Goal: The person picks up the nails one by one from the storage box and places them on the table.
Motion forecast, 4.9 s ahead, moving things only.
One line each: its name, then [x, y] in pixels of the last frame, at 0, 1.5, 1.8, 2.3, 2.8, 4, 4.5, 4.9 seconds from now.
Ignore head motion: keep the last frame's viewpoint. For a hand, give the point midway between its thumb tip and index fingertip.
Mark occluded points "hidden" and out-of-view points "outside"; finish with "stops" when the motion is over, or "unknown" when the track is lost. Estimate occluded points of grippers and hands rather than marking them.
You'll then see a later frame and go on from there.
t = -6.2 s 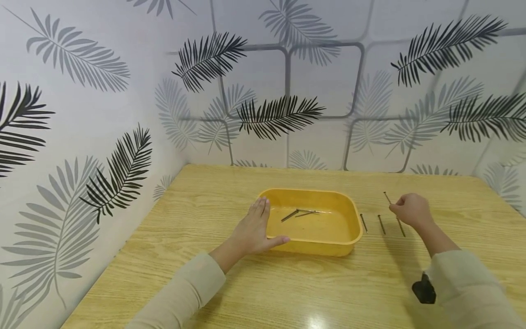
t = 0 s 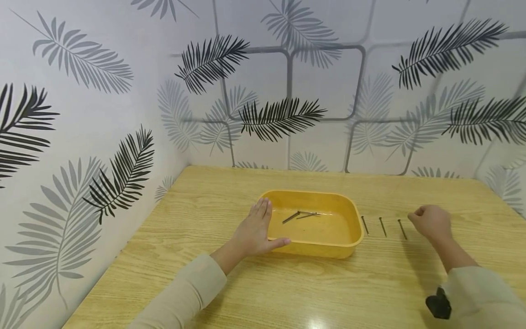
right hand: [402, 215] [350, 192] [339, 193] [326, 199] [319, 207] [314, 206] [316, 209] [318, 212]

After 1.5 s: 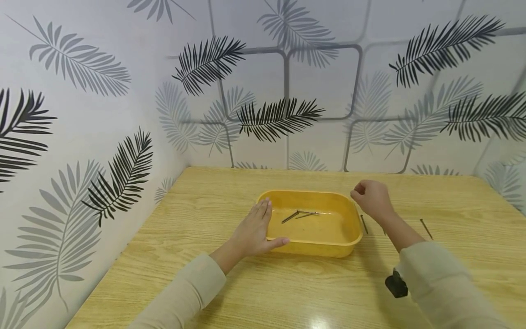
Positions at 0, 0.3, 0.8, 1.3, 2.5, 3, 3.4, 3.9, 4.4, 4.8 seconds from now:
dark metal nail: [308, 212] [308, 212] [308, 212] [308, 212] [308, 212] [308, 213] [308, 211] [307, 205] [310, 198] [317, 190]
right hand: [348, 191] [337, 193] [324, 198] [318, 207] [313, 206] [315, 208] [317, 211] [314, 208] [316, 201] [320, 196]

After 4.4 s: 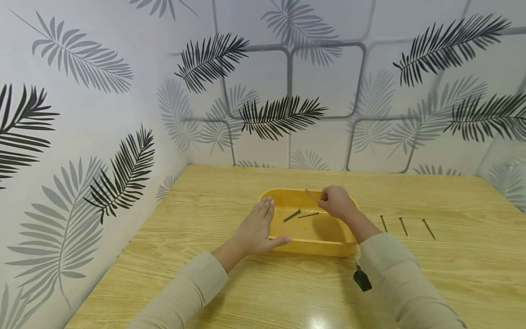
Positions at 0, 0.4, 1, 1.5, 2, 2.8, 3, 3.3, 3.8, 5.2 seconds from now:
dark metal nail: [312, 196] [319, 189] [331, 185] [342, 184] [352, 187] [367, 191] [368, 191] [372, 191] [380, 194] [411, 197]
right hand: [318, 200] [322, 195] [332, 192] [342, 192] [351, 195] [363, 199] [364, 199] [368, 200] [374, 203] [403, 205]

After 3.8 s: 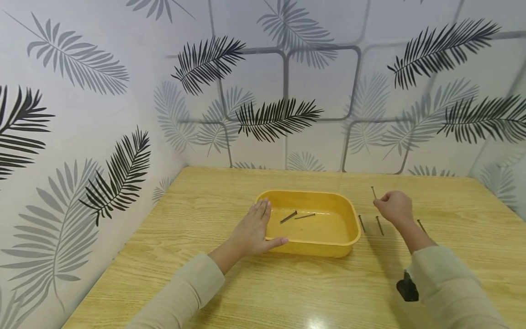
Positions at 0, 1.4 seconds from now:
dark metal nail: [375, 195] [405, 197]
right hand: [370, 204] [398, 206]

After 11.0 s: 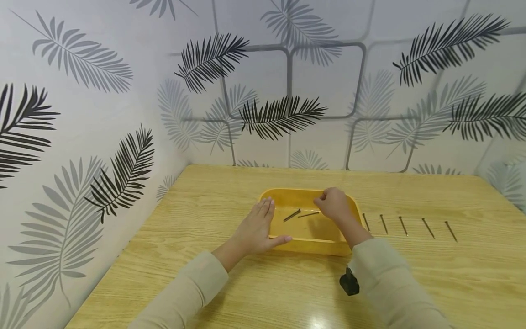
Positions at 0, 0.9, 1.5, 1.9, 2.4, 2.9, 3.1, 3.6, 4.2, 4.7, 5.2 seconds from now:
dark metal nail: [292, 216] [292, 216] [287, 219] [286, 220] hidden hidden hidden hidden hidden [299, 214] [305, 208]
right hand: [317, 201] [297, 208] [290, 212] [290, 214] [291, 214] [295, 216] [297, 216] [298, 218] [301, 219] [302, 217] [306, 211]

